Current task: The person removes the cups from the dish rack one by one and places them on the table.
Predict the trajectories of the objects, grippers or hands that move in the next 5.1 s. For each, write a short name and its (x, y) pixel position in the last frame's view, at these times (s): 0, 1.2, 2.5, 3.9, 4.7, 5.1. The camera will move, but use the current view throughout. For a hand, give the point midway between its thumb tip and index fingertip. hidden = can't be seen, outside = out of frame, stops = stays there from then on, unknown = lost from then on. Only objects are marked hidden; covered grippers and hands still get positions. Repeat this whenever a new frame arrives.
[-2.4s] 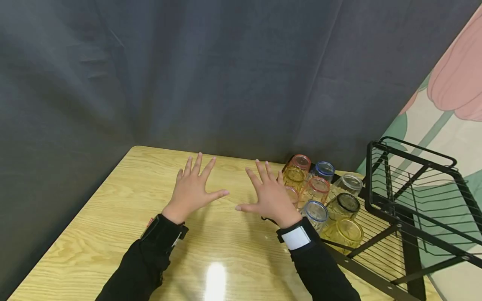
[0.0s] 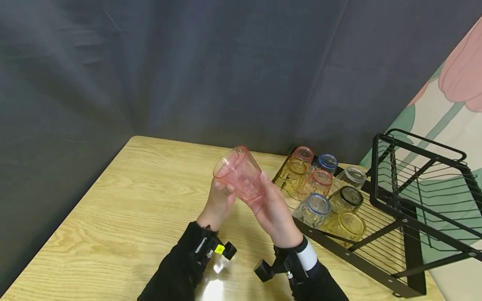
pink glass cup: (240, 175) (210, 160) (157, 165) stops
blue glass cup: (312, 211) (312, 211) (306, 209) (308, 200) (296, 181) (282, 173)
left hand: (241, 169) (218, 157) (162, 162) (152, 156) (197, 143) (229, 156)
right hand: (261, 170) (267, 173) (309, 202) (316, 192) (307, 179) (298, 170)

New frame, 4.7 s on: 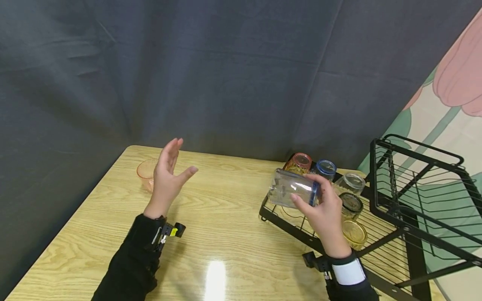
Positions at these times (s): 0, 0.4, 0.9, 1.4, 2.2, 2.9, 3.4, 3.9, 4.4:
blue glass cup: (294, 190) (279, 183) (256, 184) (246, 187) (237, 177) (205, 165) (197, 173) (189, 177) (189, 178)
yellow glass cup: (352, 234) (352, 234) (352, 234) (352, 234) (352, 234) (352, 234) (352, 234) (336, 232) (335, 230)
left hand: (193, 152) (225, 165) (250, 183) (252, 183) (243, 175) (212, 161) (201, 170) (194, 175) (194, 177)
right hand: (305, 186) (295, 177) (278, 181) (269, 181) (270, 179) (335, 193) (342, 223) (342, 233) (336, 234)

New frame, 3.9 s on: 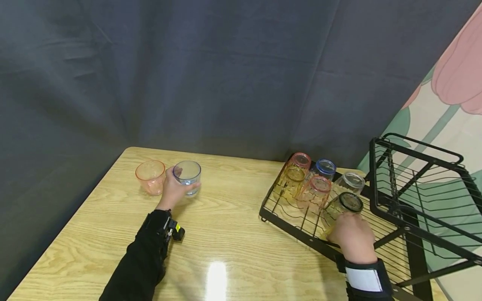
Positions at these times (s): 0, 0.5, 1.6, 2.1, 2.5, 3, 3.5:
yellow glass cup: (337, 233) (336, 232) (310, 192) (292, 188) (282, 191) (268, 194) (264, 190)
left hand: (193, 176) (193, 178) (218, 155) (250, 166) (268, 174) (268, 182) (267, 183)
right hand: (343, 233) (336, 234) (318, 189) (302, 181) (294, 186) (283, 185) unknown

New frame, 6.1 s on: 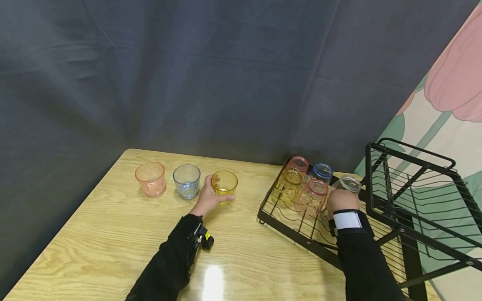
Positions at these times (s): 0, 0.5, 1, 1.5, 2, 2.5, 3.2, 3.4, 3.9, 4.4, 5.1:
yellow glass cup: (224, 187) (222, 188) (230, 197) stops
dark gray glass cup: (331, 214) (330, 214) (324, 209) (293, 183) (280, 172) (279, 171) (244, 179) (226, 181) (175, 188) (145, 203) (146, 206)
yellow glass cup: (288, 186) (288, 186) (288, 186) (288, 186) (288, 186) (288, 186) (288, 186) (288, 186) (288, 186) (288, 186) (299, 188)
left hand: (230, 185) (224, 182) (229, 167) (246, 164) (257, 170) (254, 170) (236, 169) (220, 170) (178, 178) (147, 189) (147, 200)
right hand: (339, 213) (337, 214) (325, 209) (296, 180) (278, 179) (268, 186) (264, 181) (270, 175) (288, 168) (290, 176) (291, 176)

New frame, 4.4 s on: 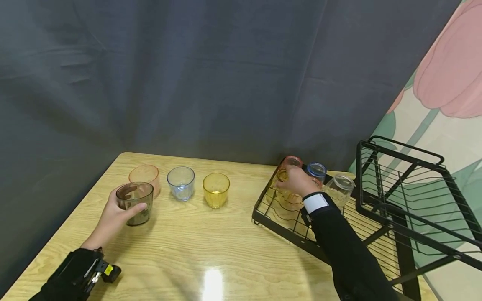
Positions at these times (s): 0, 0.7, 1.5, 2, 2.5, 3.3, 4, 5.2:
yellow glass cup: (283, 184) (284, 184) (283, 183) (279, 179) (262, 179) (238, 201) (233, 199) (183, 208)
left hand: (141, 192) (141, 202) (134, 189) (169, 182) (216, 178) (244, 187) (237, 191) (186, 201)
right hand: (284, 175) (285, 176) (286, 175) (288, 169) (280, 168) (263, 186) (253, 195) (313, 171)

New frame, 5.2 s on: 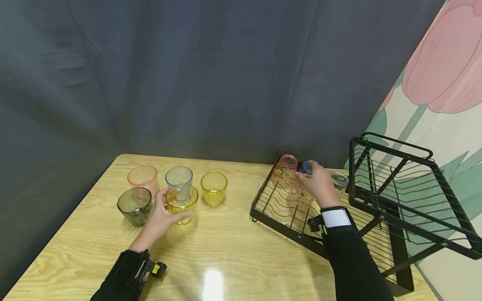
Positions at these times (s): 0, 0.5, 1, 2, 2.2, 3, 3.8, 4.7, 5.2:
pink glass cup: (302, 191) (302, 191) (301, 189) (299, 186) (297, 182) hidden (257, 187) (237, 185) (217, 190)
left hand: (185, 199) (184, 205) (184, 206) (180, 190) (185, 186) (222, 178) (254, 185) (246, 186) (235, 185)
right hand: (308, 168) (306, 178) (302, 187) (302, 181) (301, 173) (289, 163) (274, 178) (254, 179) (246, 181)

